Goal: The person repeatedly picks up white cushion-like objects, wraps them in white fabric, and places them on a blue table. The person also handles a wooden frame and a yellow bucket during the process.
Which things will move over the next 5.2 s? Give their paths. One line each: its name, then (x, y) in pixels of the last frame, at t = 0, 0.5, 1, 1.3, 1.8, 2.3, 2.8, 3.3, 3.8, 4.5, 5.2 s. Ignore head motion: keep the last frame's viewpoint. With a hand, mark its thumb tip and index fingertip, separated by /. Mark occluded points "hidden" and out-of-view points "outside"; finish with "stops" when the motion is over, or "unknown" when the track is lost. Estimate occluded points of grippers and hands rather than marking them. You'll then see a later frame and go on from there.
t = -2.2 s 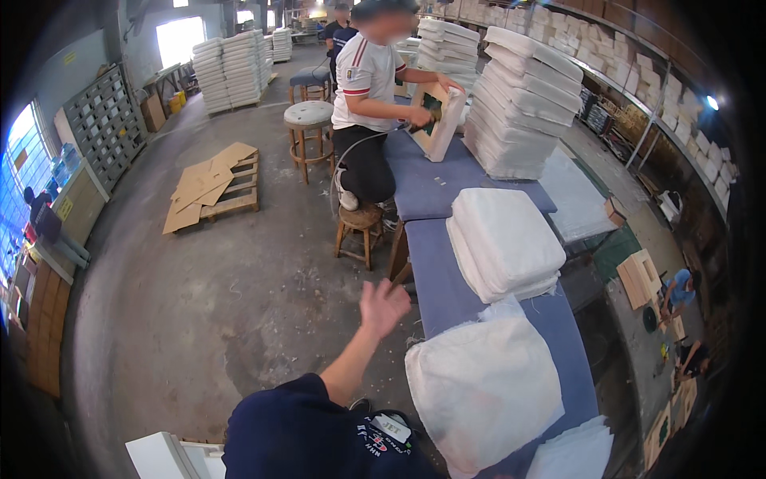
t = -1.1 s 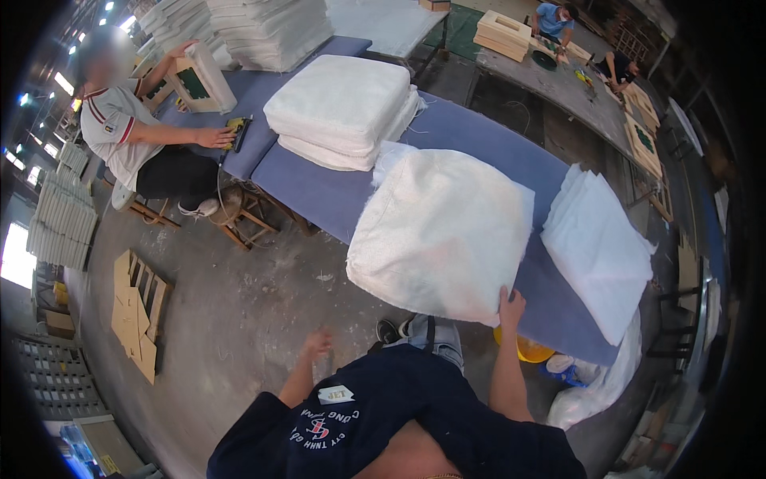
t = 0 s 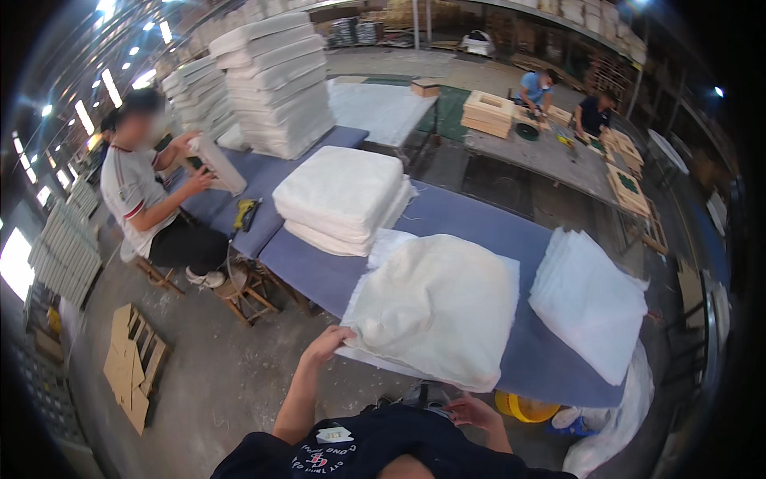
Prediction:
white fabric cushion cover: (433, 305) (458, 273) (449, 281) (433, 309) (434, 316) (437, 305) (443, 296) (437, 294) (438, 305) (428, 306) (444, 254)
padded wooden seat frame: (431, 305) (431, 305) (431, 305) (431, 305) (431, 305) (431, 305) (442, 298) (436, 297) (442, 297) (436, 302) (451, 234)
left hand: (353, 333)/(358, 335) (389, 219)/(404, 210) (341, 243)/(356, 239) (354, 314)/(359, 317) (352, 334)/(358, 347) (345, 298)/(346, 319) (404, 234)/(401, 236) (394, 237)/(393, 238) (395, 239)/(394, 236) (378, 246)/(371, 254) (370, 216)/(366, 210)
right hand: (466, 391)/(453, 397) (536, 317)/(527, 305) (557, 311)/(548, 299) (510, 352)/(501, 350) (510, 357)/(501, 359) (518, 306)/(508, 313) (511, 258)/(511, 262) (504, 258)/(508, 262) (496, 269)/(501, 274) (493, 263)/(498, 274) (537, 221)/(527, 222)

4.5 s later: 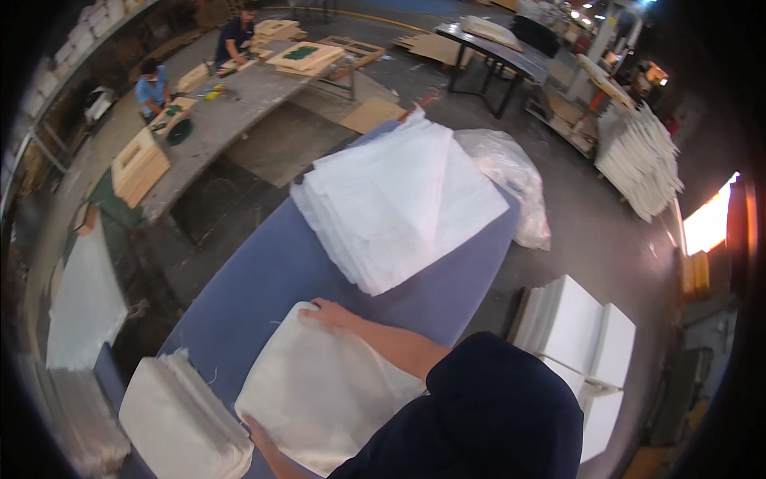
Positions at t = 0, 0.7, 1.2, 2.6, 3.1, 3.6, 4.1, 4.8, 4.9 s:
white fabric cushion cover: (321, 386) (290, 459) (304, 459) outside (306, 475) (298, 452) (296, 445) (260, 408) (268, 405)
padded wooden seat frame: (321, 386) (277, 412) (302, 410) (303, 424) (301, 421) (298, 403) (300, 397) (262, 376) (271, 375)
left hand: (242, 423)/(247, 425) outside outside outside outside outside outside outside/(229, 477) (229, 475)/(220, 471)
right hand: (301, 316)/(312, 303) (297, 340)/(288, 340) (298, 321)/(322, 321) (300, 445)/(292, 428) (263, 426)/(275, 407) (268, 326)/(301, 307) (263, 315)/(288, 299) (303, 302)/(292, 291) (300, 300)/(298, 284)

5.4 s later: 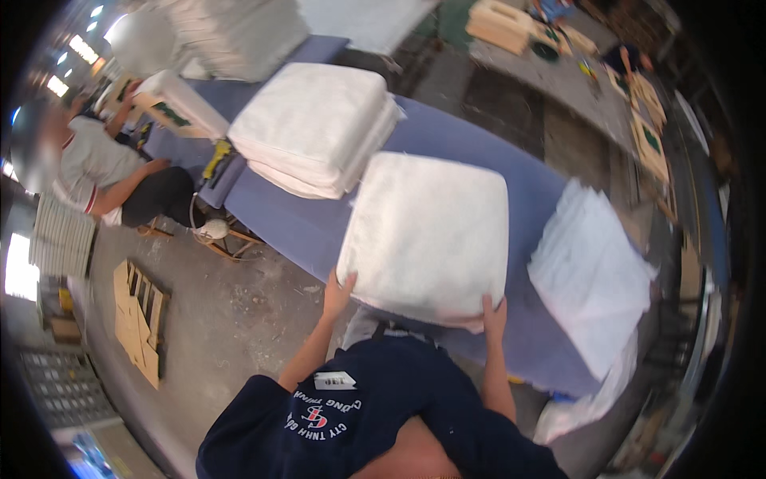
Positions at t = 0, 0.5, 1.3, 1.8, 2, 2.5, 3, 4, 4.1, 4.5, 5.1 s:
white fabric cushion cover: (427, 237) (433, 239) (414, 293) (413, 297) (417, 296) (419, 289) (414, 282) (398, 263) (397, 259) (403, 269) (400, 269)
padded wooden seat frame: (427, 237) (433, 239) (414, 293) (413, 297) (417, 296) (419, 289) (414, 282) (398, 263) (397, 259) (403, 269) (400, 269)
left hand: (357, 272)/(340, 260) (362, 267)/(353, 260) (334, 318)/(326, 301) (319, 319)/(312, 307) (319, 313)/(316, 301) (337, 293)/(328, 274) (344, 301)/(328, 288) (320, 266)/(330, 276) (318, 268)/(327, 276) (331, 280)/(333, 283) (314, 278)/(320, 279)
right hand: (485, 296)/(501, 291) (493, 291)/(497, 285) (470, 372)/(462, 374) (463, 372)/(455, 370) (457, 372)/(446, 370) (456, 365)/(445, 362) (440, 343)/(447, 340) (441, 266)/(450, 262) (439, 265)/(448, 260) (437, 273)/(449, 269) (455, 322)/(472, 315)

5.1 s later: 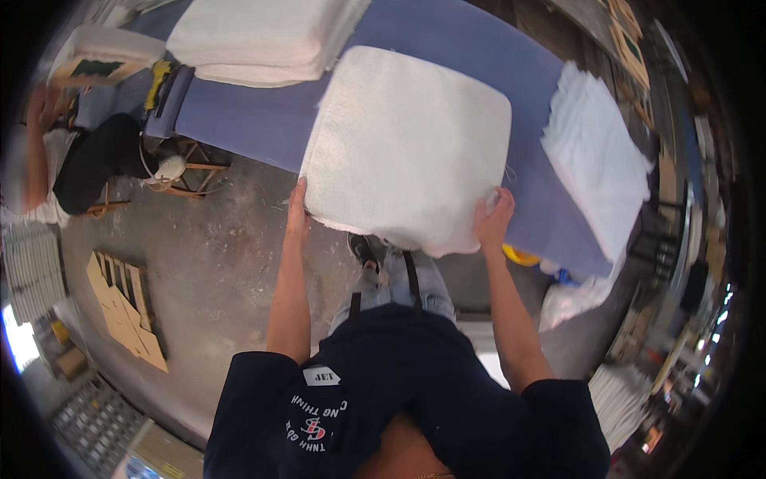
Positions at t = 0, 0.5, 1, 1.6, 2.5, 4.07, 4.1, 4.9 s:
white fabric cushion cover: (407, 150) (436, 172) (491, 68) (503, 60) (492, 29) (494, 26) (490, 22) (478, 21)
padded wooden seat frame: (407, 150) (434, 180) (441, 132) (458, 137) (463, 115) (465, 102) stops
left hand: (304, 183)/(307, 186) (293, 164)/(259, 130) (457, 65)/(463, 43) (473, 27)/(442, 21) (469, 59)/(475, 28) (391, 36)/(369, 26) (387, 30)/(366, 22) (357, 55)/(363, 37)
right hand: (479, 202)/(496, 193) (568, 190)/(587, 170) (494, 132)/(522, 77) (540, 98)/(549, 74) (504, 70)/(508, 45) (570, 122)/(565, 101) (570, 120)/(567, 99) (552, 102)/(560, 90)

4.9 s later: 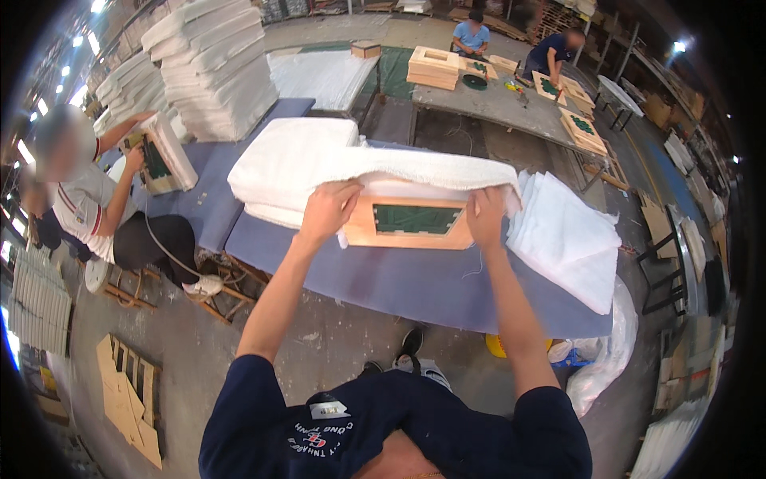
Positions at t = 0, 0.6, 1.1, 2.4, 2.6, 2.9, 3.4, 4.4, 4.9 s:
white fabric cushion cover: (413, 168) (426, 226) (425, 205) (387, 250) (379, 254) (381, 247) (376, 243) (249, 114) (298, 131)
padded wooden seat frame: (413, 216) (423, 242) (420, 231) (387, 250) (379, 254) (381, 247) (376, 243) (249, 114) (298, 131)
left hand: (357, 198)/(359, 188) (382, 232)/(399, 201) (378, 226)/(389, 192) (334, 299)/(319, 299) (333, 303)/(324, 308) (332, 307)/(325, 313) (330, 293)/(327, 308) (243, 134)/(230, 133) (242, 160)/(232, 154)
right hand: (472, 199)/(473, 189) (440, 221)/(423, 233) (428, 219)/(416, 236) (466, 302)/(475, 303) (468, 321)/(468, 323) (462, 316)/(456, 325) (441, 300)/(434, 307) (335, 153)/(349, 154) (394, 308)/(396, 309)

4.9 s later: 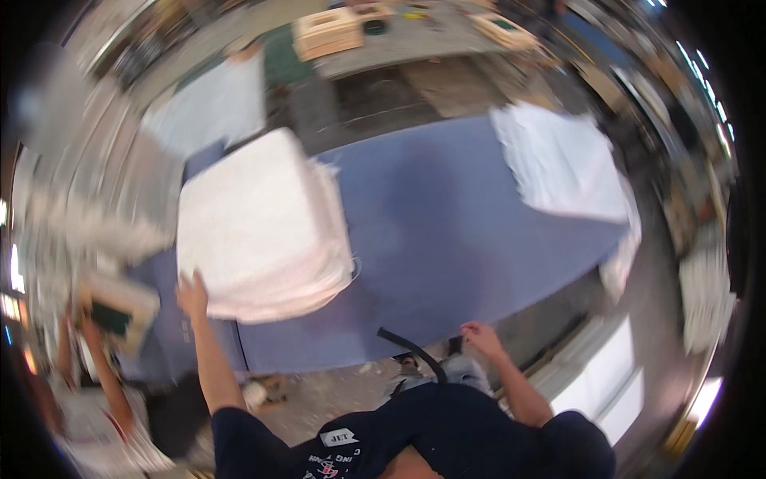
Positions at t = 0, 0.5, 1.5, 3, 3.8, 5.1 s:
white fabric cushion cover: (249, 222) (347, 248) stops
padded wooden seat frame: (249, 222) (347, 248) stops
white square foam slab: (622, 407) (622, 407) (622, 407) (623, 398) (632, 337) (496, 268)
left hand: (195, 275)/(179, 274) (457, 305)/(455, 290) (623, 284)/(619, 281) (633, 287)/(627, 283) (545, 360)/(538, 361) (454, 345)/(433, 342)
right hand: (461, 329)/(459, 326) (519, 361)/(514, 362) (581, 349)/(576, 351) (613, 391)/(603, 393) (631, 318)/(629, 311) (562, 285)/(556, 273)

